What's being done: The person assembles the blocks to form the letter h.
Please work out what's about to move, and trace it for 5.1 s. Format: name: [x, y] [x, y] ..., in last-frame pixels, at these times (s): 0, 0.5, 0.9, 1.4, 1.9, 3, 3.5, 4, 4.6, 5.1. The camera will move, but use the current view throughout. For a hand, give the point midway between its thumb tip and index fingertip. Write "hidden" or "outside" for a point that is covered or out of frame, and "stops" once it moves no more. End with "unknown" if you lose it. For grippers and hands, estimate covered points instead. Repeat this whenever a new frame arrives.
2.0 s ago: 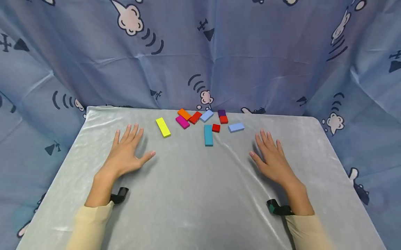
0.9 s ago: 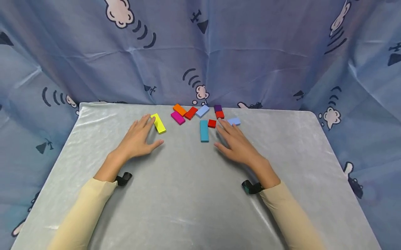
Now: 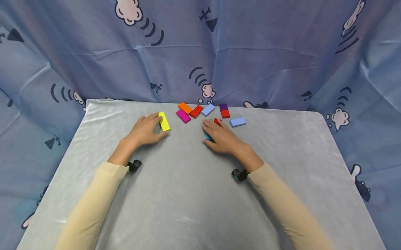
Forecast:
yellow rectangular block: [164, 122] [164, 122] [165, 122] [166, 125] [173, 143] [189, 185] [192, 196] [192, 189] [193, 186] [193, 186]
teal rectangular block: [208, 133] [210, 133] [210, 132] [210, 132] [209, 132] [205, 135] [200, 143] [199, 152] [199, 152] [197, 156]
left hand: [172, 125] [173, 123] [174, 124] [174, 125] [183, 143] [199, 186] [202, 196] [202, 190] stops
right hand: [209, 133] [213, 133] [213, 133] [214, 133] [213, 133] [209, 135] [205, 145] [203, 153] [203, 154] [202, 158]

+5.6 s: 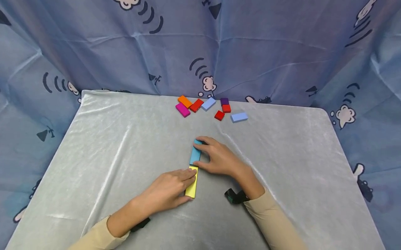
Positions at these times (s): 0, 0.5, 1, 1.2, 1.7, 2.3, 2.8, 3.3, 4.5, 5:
magenta rectangular block: [183, 110] [183, 110] [183, 110] [183, 110] [183, 110] [183, 110] [183, 110] [183, 110] [182, 116] [182, 121]
left hand: [200, 188] [200, 188] [201, 188] [202, 188] [203, 187] [203, 180] [202, 175] stops
right hand: [201, 155] [200, 155] [200, 157] [200, 157] [201, 154] [203, 140] [201, 132] [194, 121] [188, 115] [186, 123]

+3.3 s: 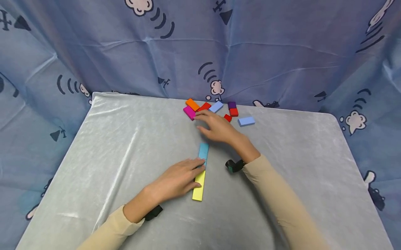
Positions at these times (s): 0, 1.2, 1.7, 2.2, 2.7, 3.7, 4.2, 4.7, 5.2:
magenta rectangular block: [190, 113] [190, 119] [190, 124] [197, 129] [202, 135] stops
right hand: [202, 123] [195, 118] [194, 125] [201, 130] [207, 136] [210, 137] [210, 138] [209, 138] [210, 131]

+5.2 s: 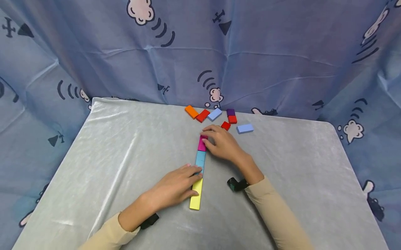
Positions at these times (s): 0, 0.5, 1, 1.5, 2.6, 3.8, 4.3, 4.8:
red rectangular block: [202, 116] [202, 116] [202, 116] [202, 116] [201, 122] [205, 129] stops
right hand: [209, 137] [210, 128] [209, 119] [206, 117] [205, 122] [210, 130] [208, 131] [207, 135]

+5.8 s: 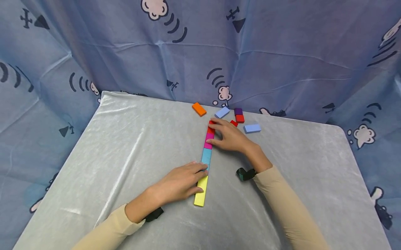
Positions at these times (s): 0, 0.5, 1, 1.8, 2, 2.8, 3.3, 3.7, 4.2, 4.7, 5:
orange rectangular block: [199, 109] [199, 109] [199, 109] [198, 109] [198, 109] [199, 113] [199, 115] [198, 115] [199, 116] [202, 117] [206, 129]
right hand: [214, 134] [215, 128] [209, 121] [203, 112] [203, 110] [203, 114] [203, 117] [204, 118] [203, 115] [206, 119] [210, 129]

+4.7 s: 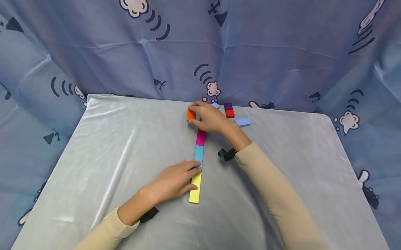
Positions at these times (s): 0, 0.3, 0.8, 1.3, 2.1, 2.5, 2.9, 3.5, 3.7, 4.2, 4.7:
orange rectangular block: [191, 115] [196, 126] [208, 140] [218, 157] [227, 177] [233, 184] [234, 190] [237, 194] stops
right hand: [196, 116] [200, 126] [212, 141] [222, 158] [230, 178] [236, 185] [237, 190] [239, 194] [240, 195] unknown

